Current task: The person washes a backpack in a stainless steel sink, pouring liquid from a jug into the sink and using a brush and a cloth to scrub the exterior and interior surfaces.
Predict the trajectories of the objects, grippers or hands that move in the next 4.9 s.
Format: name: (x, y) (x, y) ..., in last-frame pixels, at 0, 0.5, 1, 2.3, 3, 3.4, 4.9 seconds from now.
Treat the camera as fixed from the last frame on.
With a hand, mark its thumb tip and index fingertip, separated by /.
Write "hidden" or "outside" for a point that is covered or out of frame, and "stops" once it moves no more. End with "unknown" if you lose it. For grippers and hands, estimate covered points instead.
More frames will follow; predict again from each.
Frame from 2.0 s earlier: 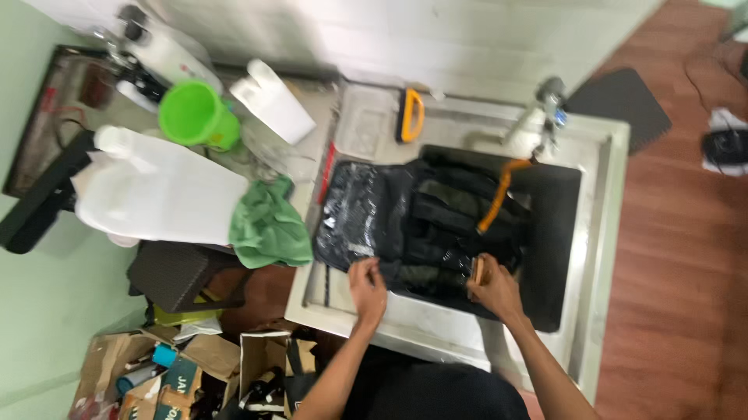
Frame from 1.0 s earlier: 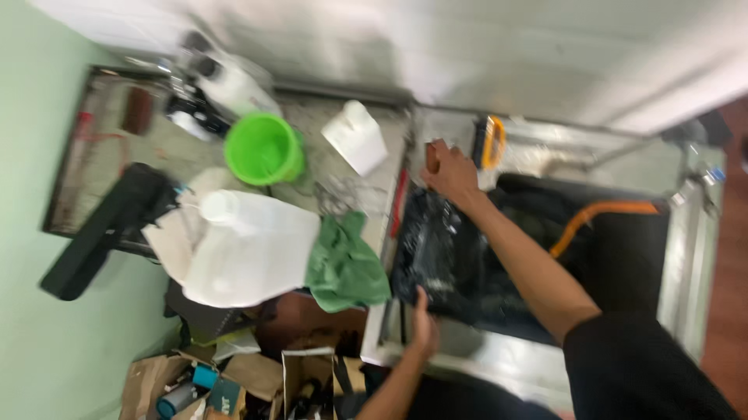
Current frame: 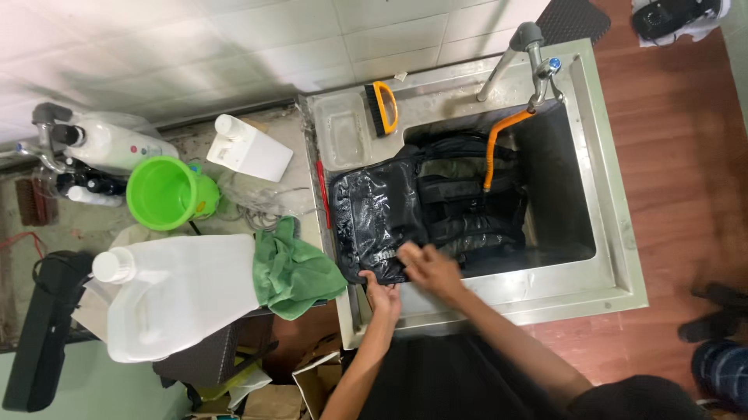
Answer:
black Thule backpack: (427, 212) (429, 210) (427, 214) (438, 236) (426, 225) (427, 230) (435, 246)
small wooden scrub brush: (411, 258) (404, 254) (433, 249) (409, 251) (410, 233) (419, 233) (399, 245)
left hand: (360, 264)/(377, 265) (365, 266)/(374, 269) (362, 263)/(368, 259) (372, 262)/(367, 253) (369, 264)/(372, 259) (369, 263)/(365, 255) (359, 267)/(364, 257)
right hand: (407, 268)/(405, 249) (402, 244)/(394, 248) (439, 260)/(426, 246) (415, 259)/(403, 239) (415, 228)/(405, 234) (429, 246)/(417, 219) (403, 256)/(391, 240)

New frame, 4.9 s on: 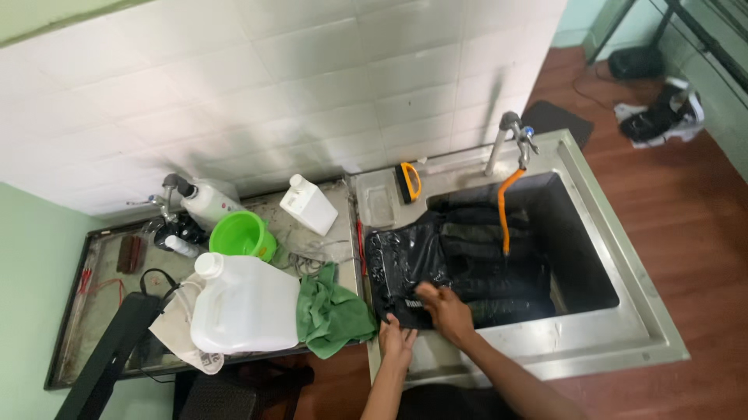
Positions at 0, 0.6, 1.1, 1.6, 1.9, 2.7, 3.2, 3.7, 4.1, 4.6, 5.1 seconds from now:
small wooden scrub brush: (425, 294) (422, 302) (427, 310) stops
large translucent white jug: (245, 307) (250, 302) (290, 286) (423, 314) (422, 308) (372, 308) (338, 294) (342, 284) (360, 266) (329, 263) (312, 277)
white screw cap: (209, 265) (213, 263) (313, 246) (399, 257) (447, 263) (425, 220) (421, 257) (410, 254) (430, 233) (416, 245) (399, 256)
left hand: (388, 314)/(393, 308) (221, 301)/(194, 304) (301, 294)/(266, 276) (413, 288)/(388, 267) (431, 293)/(409, 267) (366, 304)/(339, 271) (351, 264)/(345, 243) (340, 250)/(335, 222) (364, 236)/(360, 212) (373, 230)/(376, 214) (369, 241)/(372, 227)
right hand: (429, 308)/(418, 291) (418, 301)/(423, 275) (314, 267)/(301, 209) (434, 285)/(403, 249) (453, 281)/(436, 255) (403, 216)/(386, 216) (430, 269)/(412, 233) (409, 264)/(408, 236) (421, 249)/(431, 211) (408, 257)/(418, 226) (393, 269)/(398, 240)

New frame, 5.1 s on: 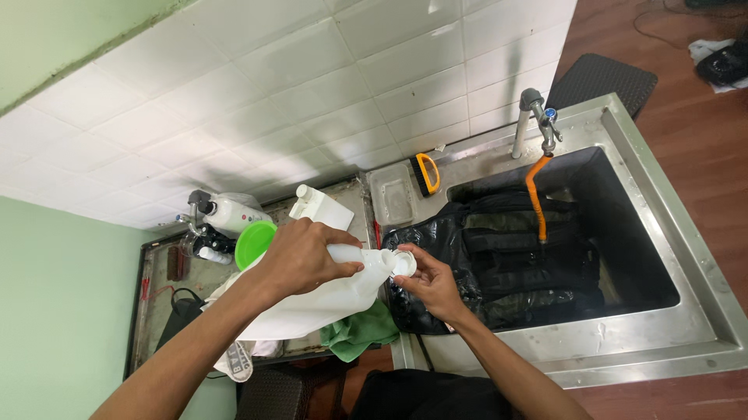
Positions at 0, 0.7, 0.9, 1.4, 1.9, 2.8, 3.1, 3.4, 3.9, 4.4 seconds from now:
large translucent white jug: (306, 297) (288, 309) (284, 314) (272, 314) (271, 314) (264, 300) (267, 299) (269, 305) (287, 317) (322, 299)
white screw cap: (402, 264) (383, 271) (381, 273) (371, 279) (374, 279) (377, 280) (377, 280) (377, 280) (381, 281) (395, 244)
left hand: (352, 265)/(357, 247) (350, 273)/(347, 258) (351, 278)/(343, 263) (348, 280)/(336, 269) (354, 283)/(338, 265) (356, 281)/(346, 261) (357, 283)/(347, 263) (361, 282)/(346, 263) (363, 284)/(345, 264) (359, 254)/(347, 244)
right hand: (395, 279)/(400, 246) (376, 285)/(379, 253) (374, 285)/(377, 253) (366, 292)/(369, 261) (367, 295)/(370, 264) (371, 294)/(371, 263) (371, 293)/(371, 260) (373, 295)/(372, 262) (382, 296)/(379, 264) (395, 256)/(392, 225)

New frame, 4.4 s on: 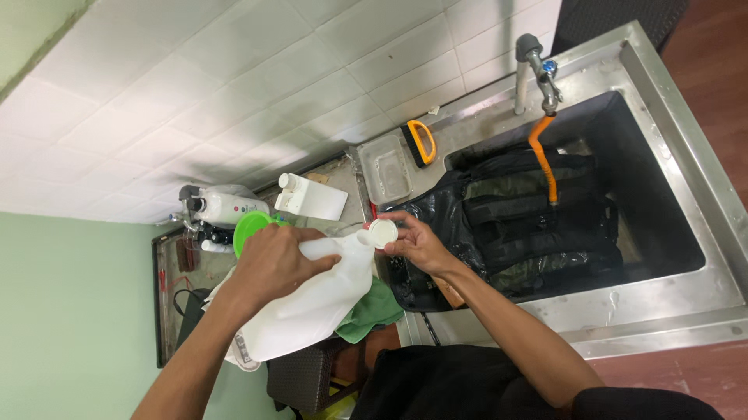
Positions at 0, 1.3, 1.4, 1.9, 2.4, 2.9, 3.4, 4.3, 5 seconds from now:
large translucent white jug: (306, 301) (253, 296) (262, 295) (256, 291) (260, 296) stops
white screw cap: (382, 232) (385, 180) (382, 176) (384, 173) (382, 172) (380, 174) (385, 169) (397, 181) (391, 180)
orange faucet hose: (541, 156) (541, 156) (541, 156) (541, 156) (541, 156) (541, 156) (542, 146) (531, 193) (500, 186)
left hand: (335, 257)/(324, 244) (215, 300)/(200, 310) (226, 301)/(212, 309) (217, 297)/(204, 303) (334, 205)/(324, 194) (383, 176)/(384, 165) (374, 161)/(381, 171) (394, 172)/(393, 175) (383, 169)/(384, 172)
right hand: (382, 247)/(377, 211) (392, 189)/(374, 179) (392, 184)/(372, 173) (389, 183)/(378, 170) (386, 181)/(372, 171) (393, 182)/(365, 153) (480, 177)/(469, 165) (448, 201)/(438, 189) (419, 192)/(411, 185)

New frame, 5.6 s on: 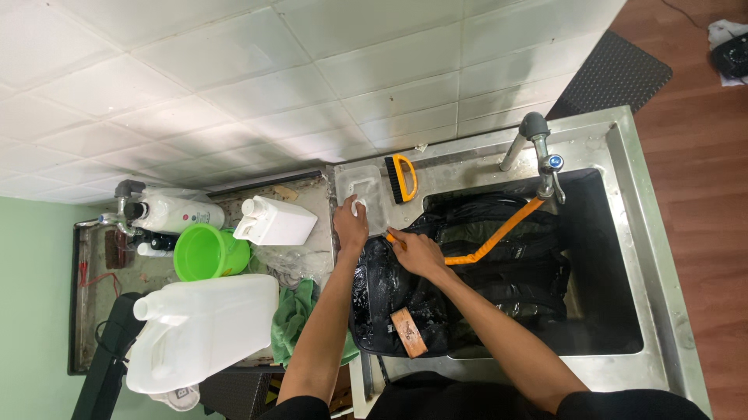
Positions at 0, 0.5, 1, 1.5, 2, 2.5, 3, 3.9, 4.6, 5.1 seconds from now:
white screw cap: (358, 208) (366, 206) (365, 211) (365, 214) (360, 211) (363, 212) (363, 214) (361, 210) (182, 273) (141, 316)
orange faucet hose: (479, 255) (481, 257) (478, 253) (477, 250) (473, 254) (479, 258) (477, 259) (486, 253) (553, 220) (538, 225)
left hand: (356, 203)/(355, 196) (357, 203)/(358, 195) (367, 210)/(365, 201) (362, 208)/(366, 201) (362, 210)/(358, 201) (362, 213)/(361, 204) (363, 213)/(362, 204) (358, 208)/(358, 199) (193, 275)/(172, 262) (153, 305)/(146, 290)
right hand: (396, 243)/(387, 230) (401, 240)/(392, 225) (396, 238)/(387, 225) (394, 238)/(384, 225) (394, 236)/(383, 224) (396, 241)/(387, 230) (395, 239)/(386, 228) (405, 239)/(398, 225) (536, 295)/(540, 299) (512, 314)/(519, 314)

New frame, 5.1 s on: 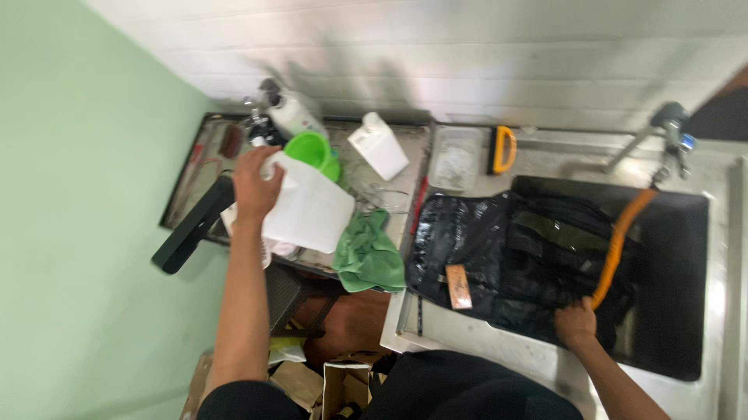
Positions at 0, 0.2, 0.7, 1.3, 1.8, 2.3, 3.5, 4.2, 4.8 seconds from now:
black Thule backpack: (512, 266) (512, 266) (512, 266) (506, 271) (513, 269) (521, 255) (514, 264) (532, 257) (499, 258)
small wooden scrub brush: (458, 286) (458, 286) (453, 278) (453, 157) (467, 179) (467, 245) (476, 293) (546, 248) (604, 255)
orange faucet hose: (616, 241) (610, 247) (612, 217) stops
left hand: (277, 164)/(279, 149) (277, 160)/(279, 151) (280, 158)/(261, 136) (438, 281)/(423, 249) (427, 262)/(426, 253) (429, 251)/(431, 244) (629, 177)/(618, 144) (550, 224)/(534, 200) (501, 265)/(493, 236)
right hand: (557, 320)/(563, 324) (565, 323)/(565, 331) (442, 284)/(453, 267) (444, 167)/(453, 144) (458, 180)/(469, 164) (462, 253)/(466, 232) (472, 302)/(472, 277) (543, 250)/(559, 237) (607, 240)/(585, 249)

